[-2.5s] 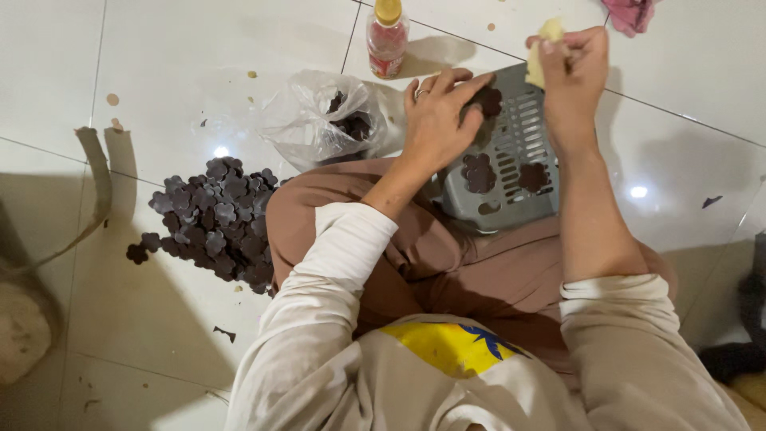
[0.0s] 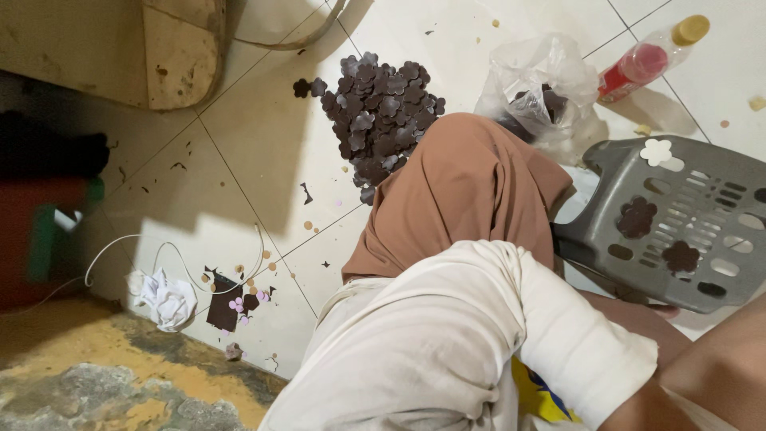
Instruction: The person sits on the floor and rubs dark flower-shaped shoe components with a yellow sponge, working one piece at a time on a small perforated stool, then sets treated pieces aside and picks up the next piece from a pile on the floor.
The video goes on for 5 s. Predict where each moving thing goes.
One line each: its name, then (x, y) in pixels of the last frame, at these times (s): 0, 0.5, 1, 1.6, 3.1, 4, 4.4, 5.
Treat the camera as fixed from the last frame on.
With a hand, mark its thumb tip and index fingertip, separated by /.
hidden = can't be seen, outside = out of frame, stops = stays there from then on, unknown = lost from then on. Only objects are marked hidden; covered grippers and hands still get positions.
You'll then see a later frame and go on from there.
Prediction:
yellow sponge: hidden hidden outside outside outside outside outside (765, 107)
dark flower-shaped piece: (681, 256) (681, 256) (681, 256) hidden (680, 149) (668, 147) (667, 148) (676, 153)
dark flower-shaped piece: (636, 217) (636, 217) (636, 217) hidden (674, 142) (661, 134) (656, 137) (664, 139)

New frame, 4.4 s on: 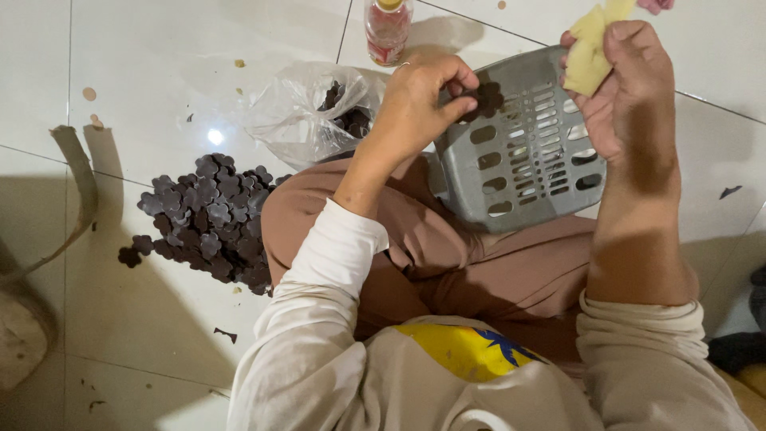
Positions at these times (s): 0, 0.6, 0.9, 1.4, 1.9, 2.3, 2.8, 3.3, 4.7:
yellow sponge: (591, 50) (523, 75) (529, 86) (528, 65) (518, 78) (559, 53) (532, 104) (565, 64) (569, 44)
dark flower-shaped piece: (483, 99) (490, 95) (490, 96) (509, 98) (490, 98) (515, 109) (492, 112) (531, 84) (531, 90)
dark flower-shaped piece: (468, 104) (475, 101) (478, 99) (483, 96) (479, 96) (483, 102) (477, 108) hidden hidden
left hand: (474, 108)/(469, 84) (500, 103)/(497, 79) (501, 101)/(494, 75) (502, 106)/(491, 76) (502, 108)/(485, 74) (506, 116)/(493, 82) (496, 110)/(490, 90) (503, 131)/(524, 102) (502, 134)/(512, 111)
right hand: (620, 32)/(605, 35) (527, 86)/(533, 81) (514, 95)/(527, 86) (521, 70)/(535, 67) (504, 87)/(521, 83) (559, 51)/(574, 46) (521, 115)/(524, 95) (569, 62)/(574, 49) (570, 35)/(581, 40)

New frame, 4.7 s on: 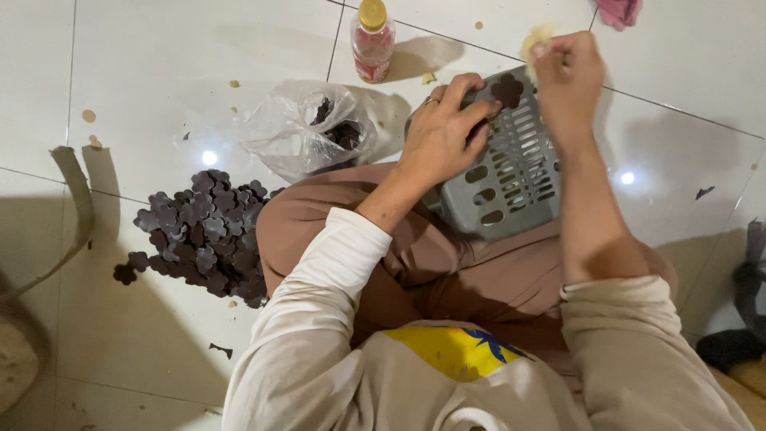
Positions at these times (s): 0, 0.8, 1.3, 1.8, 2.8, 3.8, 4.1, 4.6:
yellow sponge: (539, 50) (521, 74) (523, 79) (521, 87) (505, 96) (486, 98) (485, 89) (556, 58)
dark flower-shaped piece: (507, 90) (509, 101) (500, 93) (474, 119) hidden hidden hidden (482, 110)
dark flower-shaped piece: hidden hidden hidden (455, 115) hidden hidden hidden (452, 137)
left hand: (485, 130)/(492, 109) (488, 137)/(495, 118) (489, 126)/(494, 108) (476, 110)/(473, 97) (480, 114)/(465, 86) (476, 120)/(461, 94) (473, 122)/(461, 94) (476, 108)/(457, 68)
right hand: (538, 42)/(549, 46) (519, 79)/(532, 75) (513, 92)/(518, 59) (505, 91)/(518, 84) (491, 107)/(500, 80) (481, 102)/(494, 95) (479, 90)/(493, 88) (568, 38)/(570, 40)

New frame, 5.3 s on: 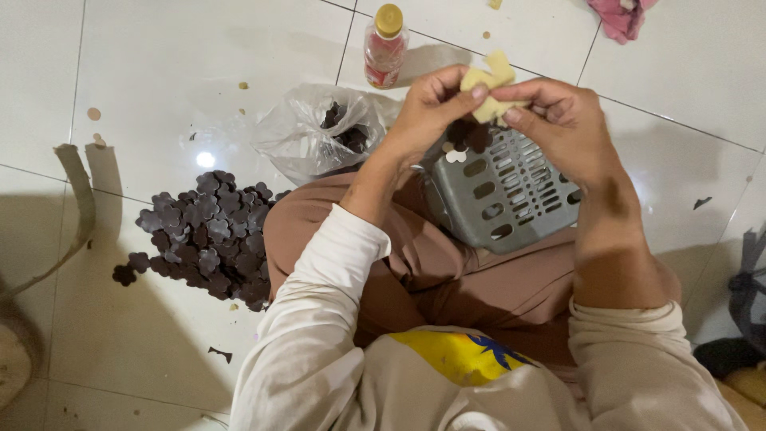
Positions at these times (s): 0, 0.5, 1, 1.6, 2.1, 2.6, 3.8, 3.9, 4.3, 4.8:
yellow sponge: (490, 90) (508, 82) (502, 111) (490, 99) (513, 81) (538, 71) (529, 62) stops
plastic bottle with yellow cap: (385, 49) (385, 49) (385, 49) (385, 49) (381, 45) (399, 42) (409, 36) (418, 39) (420, 40) (424, 36)
left hand: (484, 87)/(493, 83) (494, 102)/(490, 72) (489, 106)/(499, 104) (475, 97)/(481, 89) (390, 67)/(348, 21) (410, 70)/(378, 26) (455, 46)/(461, 48) (461, 52)/(468, 50) (465, 60)/(473, 60) (436, 47)/(460, 42)
right hand: (502, 113)/(491, 90) (518, 90)/(526, 70) (521, 116)/(516, 105) (505, 93)/(498, 82) (521, 82)/(519, 71) (555, 65)/(548, 62) (537, 62)/(533, 48) (535, 66)/(529, 50) stops

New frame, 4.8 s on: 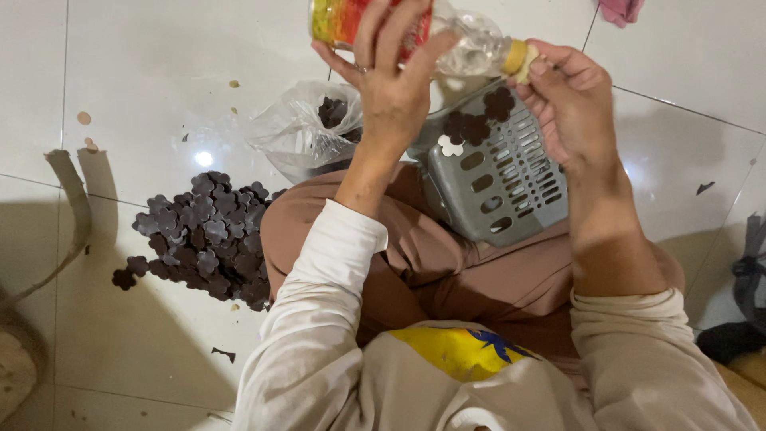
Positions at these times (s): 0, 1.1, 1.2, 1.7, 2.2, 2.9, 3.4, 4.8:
yellow sponge: (528, 62) (534, 58) (537, 60) (541, 66) (517, 96) (530, 81) (519, 81) (548, 88)
plastic bottle with yellow cap: (419, 32) (417, 36) (398, 37) (385, 41) stops
left hand: (431, 44)/(455, 39) (420, 66)/(401, 21) (418, 57)/(383, 13) (391, 66)/(347, 20) (479, 125)/(490, 118) (478, 125)/(486, 119) (476, 122)/(487, 116) (479, 120)/(493, 105)
right hand: (535, 64)/(528, 46) (551, 58)/(544, 43) (553, 59)/(545, 44) (548, 67)/(549, 46) (519, 96)/(511, 84) (528, 84)/(520, 73) (519, 80)/(511, 76) (538, 93)/(541, 80)

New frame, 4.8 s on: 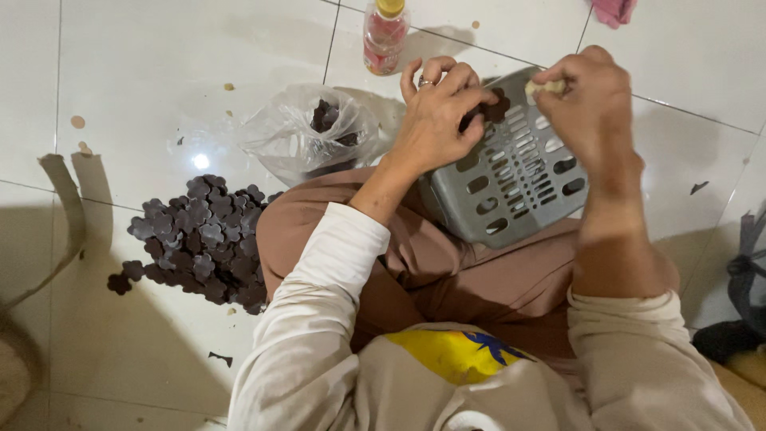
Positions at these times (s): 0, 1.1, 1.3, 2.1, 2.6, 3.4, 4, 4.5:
yellow sponge: (545, 87) (530, 99) (501, 108) (512, 104) (559, 93) (526, 111) (528, 100) (516, 94)
left hand: (476, 121)/(490, 106) (469, 110)/(482, 103) (469, 110)/(483, 103) (471, 106)/(486, 101) (470, 106)/(502, 86) (474, 114)/(490, 103) (480, 111)/(491, 102) (481, 110)/(491, 101)
right hand: (535, 93)/(538, 80) (520, 100)/(520, 90) (503, 108)/(504, 98) (499, 106)/(504, 98) (558, 100)/(563, 92) (522, 116)/(521, 106) (519, 105)/(520, 96) (513, 100)/(514, 84)

